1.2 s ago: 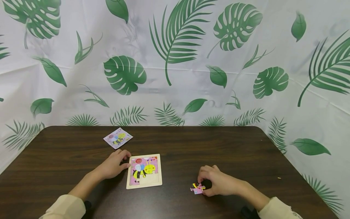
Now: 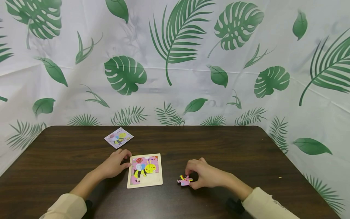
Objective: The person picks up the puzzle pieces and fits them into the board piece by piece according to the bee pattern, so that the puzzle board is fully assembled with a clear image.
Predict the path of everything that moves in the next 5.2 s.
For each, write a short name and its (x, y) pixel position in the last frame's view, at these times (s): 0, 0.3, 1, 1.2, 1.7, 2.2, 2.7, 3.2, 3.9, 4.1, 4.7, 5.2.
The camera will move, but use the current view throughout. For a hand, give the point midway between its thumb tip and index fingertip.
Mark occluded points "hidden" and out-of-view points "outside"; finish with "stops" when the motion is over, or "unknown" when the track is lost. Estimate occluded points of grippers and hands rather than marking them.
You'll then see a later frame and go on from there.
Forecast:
pink puzzle piece with bee legs: (185, 181) (173, 176) (148, 177) (144, 178) stops
right hand: (190, 181) (179, 176) (154, 177) (151, 178) (150, 179) (148, 178) (146, 179) (147, 178) (166, 169) (180, 167) (210, 169) (220, 173)

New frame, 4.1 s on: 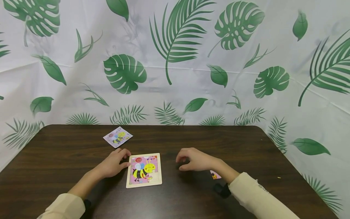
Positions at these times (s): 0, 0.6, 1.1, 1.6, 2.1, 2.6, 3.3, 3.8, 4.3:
pink puzzle piece with yellow tab and orange patch: (215, 175) (215, 175) (215, 175) (216, 174) (216, 174) (216, 171) (201, 172) (185, 172) (166, 175)
right hand: (180, 166) (210, 168) (219, 173) (219, 174) (219, 174) (219, 172) (205, 172) (189, 172) (170, 176)

